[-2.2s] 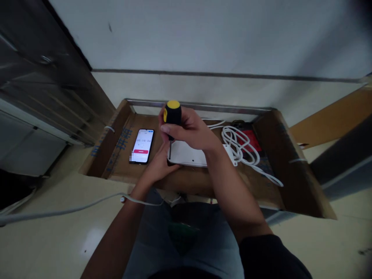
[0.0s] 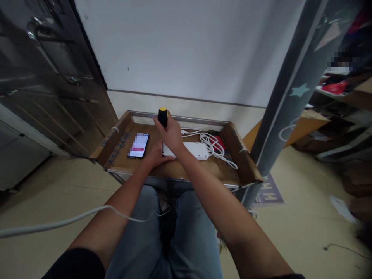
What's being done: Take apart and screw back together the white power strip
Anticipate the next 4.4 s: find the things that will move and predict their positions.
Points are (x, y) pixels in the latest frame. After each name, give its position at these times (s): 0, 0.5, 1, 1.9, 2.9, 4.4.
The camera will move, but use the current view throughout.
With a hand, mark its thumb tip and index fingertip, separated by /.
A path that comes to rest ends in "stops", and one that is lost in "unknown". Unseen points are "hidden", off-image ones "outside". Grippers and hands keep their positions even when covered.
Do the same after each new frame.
black and yellow screwdriver: (163, 122) (166, 120) (164, 120) (224, 160) hidden (217, 157)
left hand: (175, 158)/(168, 141) (175, 158)/(170, 141) (175, 158)/(167, 138) (165, 154)/(166, 139) (170, 155)/(165, 140) (170, 156)/(167, 140)
right hand: (153, 117)/(158, 119) (156, 115)/(161, 118) (154, 115)/(159, 118) (227, 151)/(225, 151) unknown

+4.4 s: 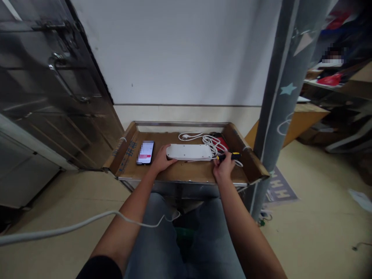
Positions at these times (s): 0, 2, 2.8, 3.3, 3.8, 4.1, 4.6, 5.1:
black and yellow screwdriver: (221, 157) hidden (214, 158) (210, 157) (210, 157) (210, 156) (203, 143) (201, 143)
left hand: (176, 160)/(171, 145) (176, 160)/(179, 160) (175, 155)/(173, 154) (174, 155)/(172, 154) (175, 155)/(173, 154) (171, 152)/(169, 151) (169, 155)/(167, 150) (170, 155)/(168, 149)

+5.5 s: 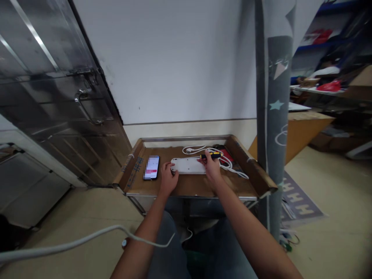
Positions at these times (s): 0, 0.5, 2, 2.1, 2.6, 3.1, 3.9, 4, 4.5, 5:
black and yellow screwdriver: (204, 157) (204, 157) (179, 136) (177, 134) (173, 134) (172, 133) (175, 133) (173, 134) (177, 134) (177, 132)
left hand: (175, 171)/(175, 165) (178, 167)/(173, 161) (180, 166)/(172, 159) (180, 165)/(173, 159) (180, 166)/(174, 160) (180, 166)/(174, 160) (189, 175)/(172, 158) stops
right hand: (207, 150)/(205, 150) (206, 150)/(204, 149) (172, 133)/(174, 132) (170, 132)/(172, 132) (174, 123)/(168, 128) (171, 121)/(167, 126) (171, 122)/(167, 126) (170, 125)/(168, 127) (172, 126)/(172, 126) (173, 126)/(173, 126)

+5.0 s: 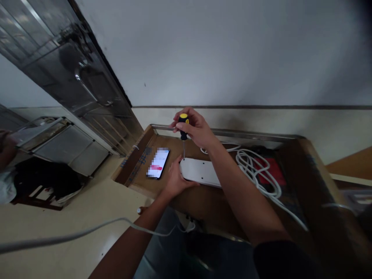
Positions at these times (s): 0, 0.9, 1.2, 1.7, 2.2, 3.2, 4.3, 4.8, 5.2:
black and yellow screwdriver: (184, 132) (177, 137) (181, 134) (179, 134) (179, 135) (177, 133) (179, 140) (182, 141) (178, 140)
left hand: (199, 185)/(182, 156) (199, 185)/(182, 156) (199, 184)/(183, 157) (198, 185)/(183, 157) (199, 185)/(182, 157) (199, 184)/(183, 157) (193, 191)/(187, 164) (189, 192)/(186, 161) (190, 192)/(186, 162)
right hand: (176, 123)/(180, 120) (166, 129)/(172, 124) (176, 118)/(171, 119) (175, 120)/(170, 119) (176, 120)/(168, 119) (161, 129)/(168, 126) (170, 143)/(176, 131) (180, 140)/(168, 129) (172, 142)/(170, 132)

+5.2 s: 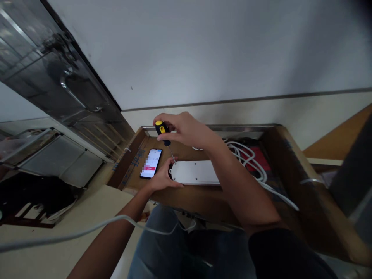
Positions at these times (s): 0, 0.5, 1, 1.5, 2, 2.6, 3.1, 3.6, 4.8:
black and yellow screwdriver: (164, 136) (166, 135) (167, 132) (167, 136) (162, 133) (169, 127) (197, 119) (234, 122) (236, 137)
white power strip: (204, 172) (203, 171) (205, 172) (204, 172) (205, 172) (204, 170) (203, 167) (199, 163) (192, 159)
left hand: (183, 187)/(178, 159) (183, 185)/(178, 161) (186, 184)/(178, 160) (186, 185)/(179, 159) (188, 185)/(177, 159) (187, 183)/(177, 157) (184, 174)/(176, 156) (219, 186)/(217, 155) (217, 176)/(220, 153)
right hand: (158, 138)/(156, 129) (149, 141)/(159, 132) (149, 120)/(158, 129) (148, 131)/(155, 134) (142, 127)/(154, 134) (149, 117)/(160, 128) (182, 83)/(190, 105) (233, 82)/(233, 101) (251, 106)/(245, 127)

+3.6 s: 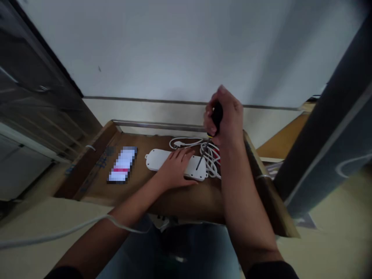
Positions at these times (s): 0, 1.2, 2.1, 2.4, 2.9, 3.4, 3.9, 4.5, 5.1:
black and yellow screwdriver: (214, 124) (217, 140) (201, 140) (201, 141) (204, 139) (201, 135) (208, 138) (204, 138) (205, 136)
white power strip: (177, 164) (170, 160) (170, 160) (170, 159) (170, 160) (170, 158) stops
left hand: (195, 186)/(193, 155) (193, 177)/(196, 154) (196, 176)/(196, 152) (196, 176)/(196, 153) (194, 177)/(196, 154) (198, 168)/(204, 160) (205, 167)/(199, 165) (204, 165)/(201, 165) (203, 164)/(201, 165)
right hand: (218, 84)/(214, 104) (234, 109)/(225, 130) (204, 126)/(210, 128) (201, 124)/(211, 136) (204, 121)/(214, 129) (221, 119)/(199, 124) (226, 136)/(211, 119) (207, 147)/(203, 124) (205, 142)/(206, 122)

